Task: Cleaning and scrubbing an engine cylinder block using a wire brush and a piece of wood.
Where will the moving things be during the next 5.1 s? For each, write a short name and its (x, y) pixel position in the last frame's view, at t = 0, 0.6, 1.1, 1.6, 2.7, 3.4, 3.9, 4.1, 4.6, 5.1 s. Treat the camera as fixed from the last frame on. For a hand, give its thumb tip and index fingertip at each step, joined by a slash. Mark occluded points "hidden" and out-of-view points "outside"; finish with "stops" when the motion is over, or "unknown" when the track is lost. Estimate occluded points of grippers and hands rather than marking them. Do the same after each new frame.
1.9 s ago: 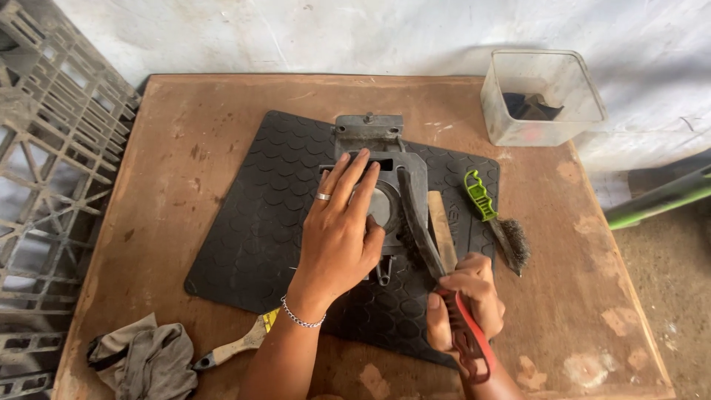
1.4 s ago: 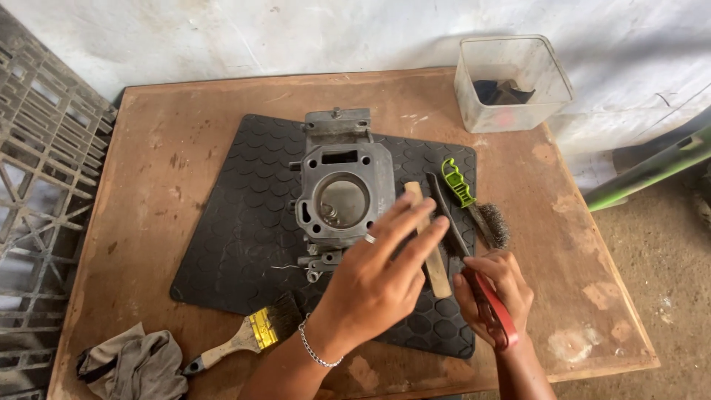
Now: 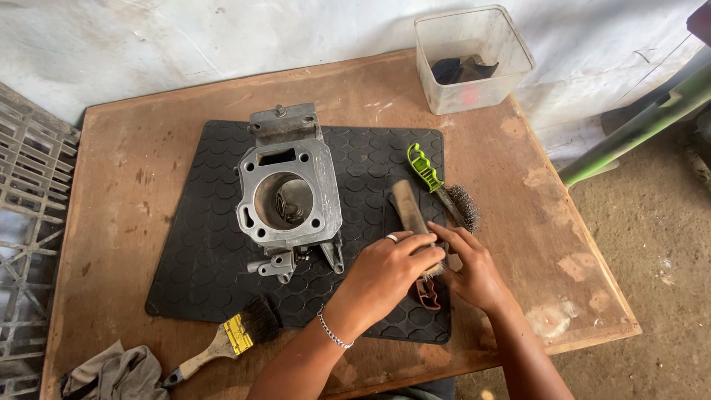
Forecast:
flat wooden stick: (418, 228) (401, 180) (378, 163) (383, 140) (392, 167) (384, 150) (386, 160) (378, 166) (378, 155) (373, 160)
left hand: (421, 258)/(442, 258) (404, 273)/(413, 257) (286, 216)/(293, 179) (278, 224)/(278, 168) (279, 225)/(285, 170) (277, 224)/(284, 171) (277, 221)/(289, 172) (277, 222)/(283, 170) (272, 224)/(283, 176) (283, 207)/(289, 182)
right hand: (436, 267)/(430, 225) (420, 220)/(423, 144) (362, 210)/(360, 169) (349, 165)/(357, 147) (355, 200)/(362, 176) (346, 192)/(351, 162) (357, 197)/(360, 172) (353, 207)/(353, 176) (349, 206)/(346, 181) (347, 215)/(340, 192)

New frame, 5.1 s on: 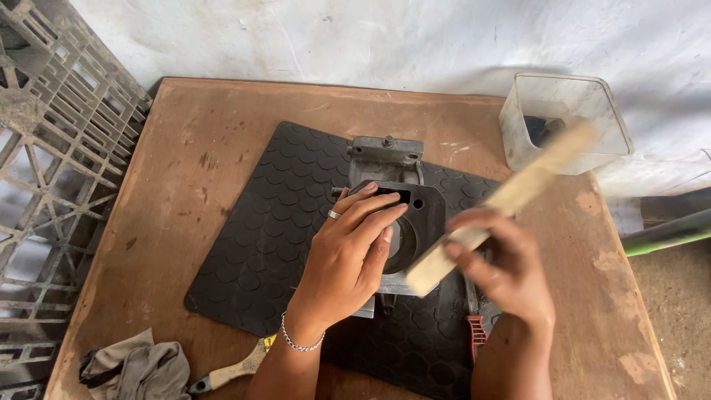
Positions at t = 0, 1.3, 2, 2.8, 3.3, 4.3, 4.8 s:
flat wooden stick: (500, 208) (510, 203) (499, 199) (468, 217) (518, 203) (486, 222) (491, 212)
left hand: (390, 232)/(404, 209) (385, 233)/(404, 206) (392, 227)/(404, 202) (387, 231)/(404, 211) (377, 226)/(407, 209) (384, 232)/(402, 212) (435, 312)/(411, 235)
right hand: (446, 254)/(448, 230) (452, 234)/(455, 216) (444, 231)/(446, 217) (422, 270)/(423, 246) (453, 234)/(459, 217) (431, 273)/(432, 246) (440, 252)/(459, 206)

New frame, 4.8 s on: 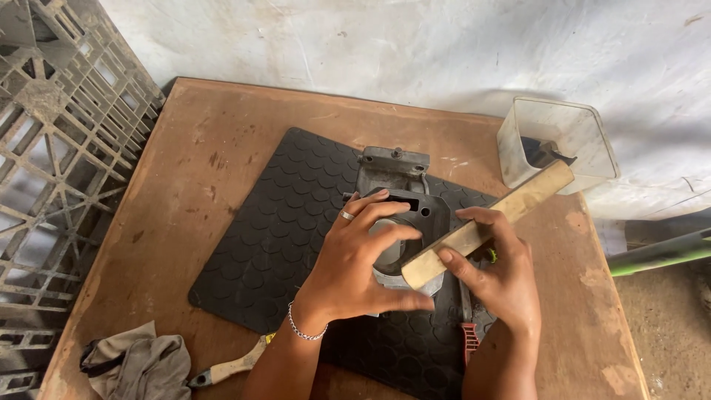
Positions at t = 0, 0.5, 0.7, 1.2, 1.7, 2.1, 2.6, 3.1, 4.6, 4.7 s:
flat wooden stick: (489, 224) (485, 240) (483, 234) (495, 226) (512, 221) (503, 226) (484, 244) (514, 220) (522, 221) (478, 243)
left hand: (437, 309)/(417, 241) (410, 277)/(401, 253) (406, 264)/(401, 239) (418, 264)/(404, 237) (395, 236)/(403, 205) (370, 240)/(385, 189) (364, 229)/(387, 199) (371, 224)/(393, 193) (374, 221)/(385, 198) (372, 222)/(384, 199)
right hand: (441, 258)/(460, 218) (505, 234)/(570, 185) (502, 230)/(579, 183) (508, 216)/(500, 210) (528, 205)/(524, 203) (517, 204)/(513, 203) (489, 221)/(483, 216) (536, 201)/(541, 213) (539, 210)/(544, 208) (483, 228)/(475, 219)

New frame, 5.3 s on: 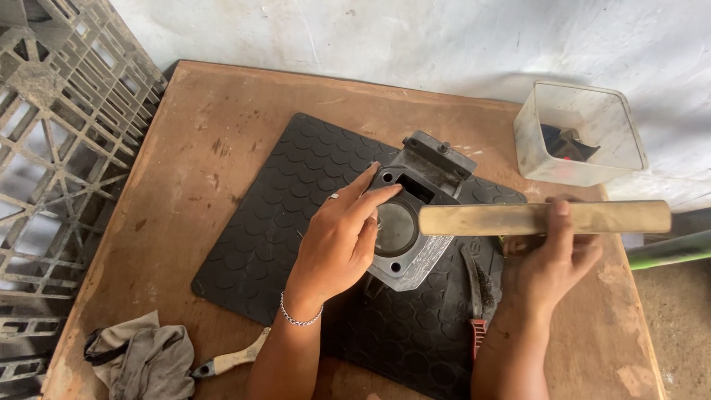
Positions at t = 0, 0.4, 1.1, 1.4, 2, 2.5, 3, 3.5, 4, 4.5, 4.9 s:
flat wooden stick: (544, 219) (517, 222) (540, 221) (549, 217) (524, 226) (492, 241) (482, 245) (532, 221) (469, 251) (551, 230) (544, 223)
gray engine cylinder block: (401, 219) (401, 218) (407, 223) (420, 224) (415, 226) stops
left hand: (374, 220)/(394, 189) (365, 223)/(393, 187) (378, 220)/(394, 190) (393, 228)/(407, 199) (387, 229)/(407, 196) (389, 225)/(410, 195) stops
right hand: (565, 208)/(570, 205) (527, 208)/(520, 210) (556, 209)/(584, 198) (570, 202)/(566, 204) (538, 212)/(537, 203) (500, 224)/(494, 213) (485, 236)/(481, 222) (549, 208)/(547, 206) (468, 240)/(466, 227) (564, 214)/(567, 211) (562, 210)/(572, 206)

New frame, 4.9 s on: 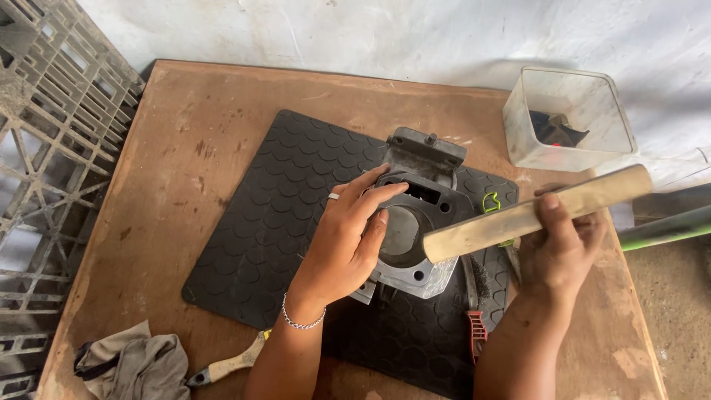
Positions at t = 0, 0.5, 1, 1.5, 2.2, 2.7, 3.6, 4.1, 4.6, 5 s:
flat wooden stick: (538, 213) (495, 227) (464, 244) (534, 223) (476, 251) (514, 230) (530, 223) (486, 234) (511, 225) (532, 224)
gray engine cylinder block: (407, 218) (406, 219) (406, 220) (403, 218) (407, 219) (404, 218) (410, 219) (403, 214) (428, 223) (419, 227)
left hand: (387, 218)/(404, 190) (387, 218)/(403, 190) (385, 216)/(404, 190) (383, 218)/(401, 190) (385, 219)/(403, 190) (375, 227)/(389, 202) (397, 212)/(423, 178) (393, 201)/(394, 189) (426, 211)/(475, 168) (414, 212)/(474, 182)
right hand: (555, 200)/(564, 196) (502, 214)/(504, 202) (464, 239)/(463, 220) (541, 210)/(548, 201) (465, 250)/(468, 231) (518, 222)/(525, 209) (542, 212)/(565, 200) (481, 220)/(489, 215) (521, 212)/(517, 200) (546, 208)/(542, 203)

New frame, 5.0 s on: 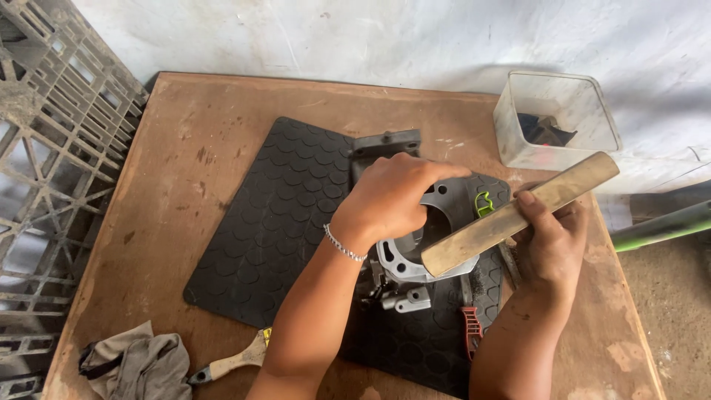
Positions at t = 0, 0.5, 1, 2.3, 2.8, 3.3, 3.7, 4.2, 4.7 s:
flat wooden stick: (520, 214) (481, 234) (531, 216) (495, 214) (493, 212) (537, 202) (545, 200) (504, 179) (479, 188)
gray engine cylinder block: (409, 219) (395, 221) (402, 214) (401, 205) (408, 206) (407, 204) (406, 199) stops
left hand: (403, 204)/(461, 174) (398, 201)/(441, 164) (423, 192)/(439, 156) (414, 179)/(439, 146) (430, 183)/(447, 155) (421, 179)/(419, 184) (432, 201)/(416, 219) (468, 262)/(450, 224) (427, 233)/(409, 246)
right hand: (532, 198)/(529, 194) (473, 218)/(476, 209) (536, 201)/(538, 188) (509, 188)/(496, 186) (502, 189)/(495, 185) (553, 182)/(543, 180) (561, 183)/(551, 181) (476, 197)/(477, 192) (453, 212)/(454, 178)

